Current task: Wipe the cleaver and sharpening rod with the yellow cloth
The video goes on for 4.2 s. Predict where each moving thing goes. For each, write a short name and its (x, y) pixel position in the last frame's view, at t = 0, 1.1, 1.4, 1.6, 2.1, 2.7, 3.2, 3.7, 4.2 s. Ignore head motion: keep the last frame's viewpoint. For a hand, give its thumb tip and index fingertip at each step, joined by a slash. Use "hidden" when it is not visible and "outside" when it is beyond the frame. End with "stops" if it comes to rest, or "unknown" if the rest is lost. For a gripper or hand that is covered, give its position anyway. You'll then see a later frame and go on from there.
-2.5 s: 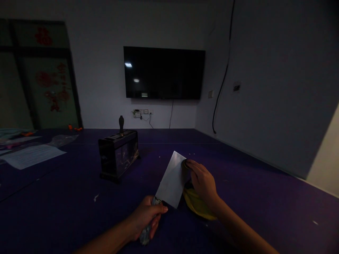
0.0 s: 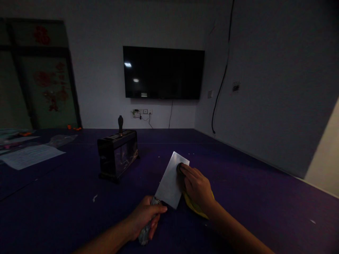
yellow cloth: (191, 203) (191, 206) (194, 204) (195, 204) (191, 208) (191, 208) (198, 204) (191, 206) (194, 205)
right hand: (187, 176)/(178, 169) (184, 180)/(173, 173) (190, 174)/(181, 167) (190, 174)/(181, 166) (184, 180)/(172, 175) (184, 180)/(173, 174) (191, 173)/(182, 166) (185, 180)/(175, 174) (189, 175)/(179, 167)

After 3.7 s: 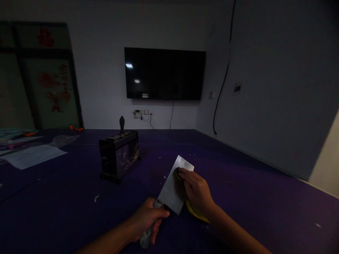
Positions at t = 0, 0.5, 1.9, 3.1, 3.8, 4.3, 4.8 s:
right hand: (186, 181)/(176, 175) (190, 176)/(180, 168) (191, 176)/(182, 170) (193, 173)/(183, 163) (191, 175)/(179, 164) (191, 175)/(181, 165) (191, 176)/(181, 167)

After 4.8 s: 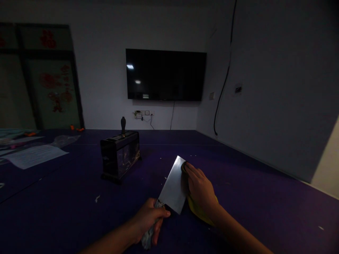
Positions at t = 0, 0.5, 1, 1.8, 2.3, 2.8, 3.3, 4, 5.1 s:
left hand: (170, 212)/(166, 216) (171, 219)/(167, 217) (172, 219)/(167, 223) (171, 214)/(167, 213) (171, 219)/(167, 214) (172, 216)/(168, 216) (172, 218)/(169, 218) (171, 218)/(168, 220) (172, 217)/(168, 216)

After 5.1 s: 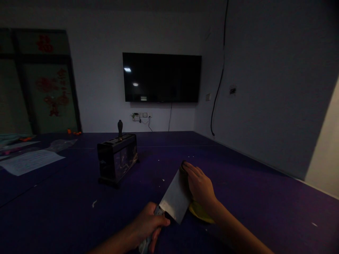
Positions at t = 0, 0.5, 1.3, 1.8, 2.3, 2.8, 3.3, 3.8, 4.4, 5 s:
steel cleaver with patterned handle: (171, 202) (170, 201) (171, 202) (170, 199) (171, 202) (169, 200) (170, 201) (167, 198) (166, 197) (159, 193)
yellow cloth: (198, 210) (198, 209) (198, 210) (197, 208) (198, 209) (197, 209) (197, 210) (193, 208) (193, 209) (202, 199)
left hand: (168, 220)/(165, 219) (168, 219)/(164, 217) (168, 221)/(165, 220) (168, 217)/(163, 222) (169, 220)/(164, 220) (167, 217)/(162, 217) (169, 218)/(164, 219) (166, 215)/(163, 216) (165, 212)/(163, 213) (162, 206)/(160, 210)
right hand: (191, 175)/(182, 166) (192, 175)/(182, 167) (192, 175)/(181, 167) (191, 175)/(181, 168) (191, 175)/(181, 168) (191, 176)/(181, 168) (190, 176)/(181, 168) (188, 178)/(179, 169) (184, 182)/(173, 173) (176, 198)/(164, 191)

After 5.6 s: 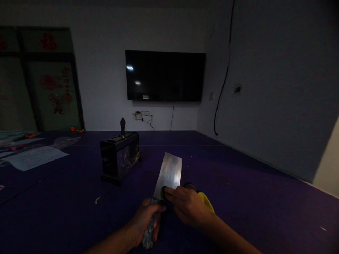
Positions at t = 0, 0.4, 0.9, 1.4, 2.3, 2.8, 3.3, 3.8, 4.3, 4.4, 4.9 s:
steel cleaver with patterned handle: (160, 193) (164, 193) (159, 192) (167, 197) stops
yellow cloth: (204, 200) (194, 213) (204, 200) (195, 215) (192, 219) (205, 201) (193, 216) (194, 219) stops
left hand: (164, 205)/(162, 212) (166, 211)/(163, 217) (162, 204)/(160, 210) (168, 213)/(167, 217) (169, 216)/(168, 223) (168, 213)/(164, 224) (168, 214)/(167, 217) (168, 213)/(166, 220) (170, 215)/(168, 220) (169, 214)/(167, 220) (169, 213)/(163, 226)
right hand: (176, 205)/(163, 198) (184, 188)/(173, 178) (177, 209)/(162, 202) (182, 190)/(171, 182) (182, 192)/(170, 185) (180, 199)/(167, 193) (185, 187)/(173, 181) (180, 196)/(168, 194) (185, 187)/(173, 182) (184, 189)/(172, 183) (180, 196)/(168, 194)

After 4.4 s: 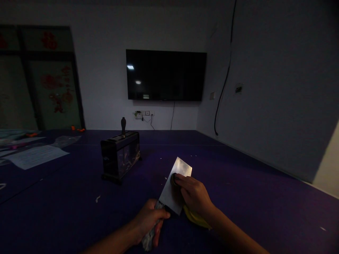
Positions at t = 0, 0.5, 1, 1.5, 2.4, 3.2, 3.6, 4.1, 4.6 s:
steel cleaver with patterned handle: (169, 196) (167, 195) (169, 196) (169, 188) (168, 199) (170, 200) (173, 200) (170, 197) (173, 201)
yellow cloth: (193, 215) (193, 218) (192, 216) (203, 203) (206, 202) (193, 220) (198, 213) (208, 200) (200, 211)
left hand: (169, 213)/(167, 218) (169, 211)/(163, 224) (169, 215)/(168, 218) (169, 214)/(163, 225) (171, 215)/(164, 227) (170, 219)/(167, 226) (172, 219)/(169, 221) (169, 215)/(167, 217) (171, 220)/(167, 218)
right hand: (184, 188)/(172, 182) (180, 194)/(168, 193) (183, 187)/(171, 178) (170, 208)/(159, 202) (177, 193)/(166, 188) (180, 189)/(169, 186) (190, 177)/(181, 168) (180, 190)/(170, 183) (192, 175)/(182, 168)

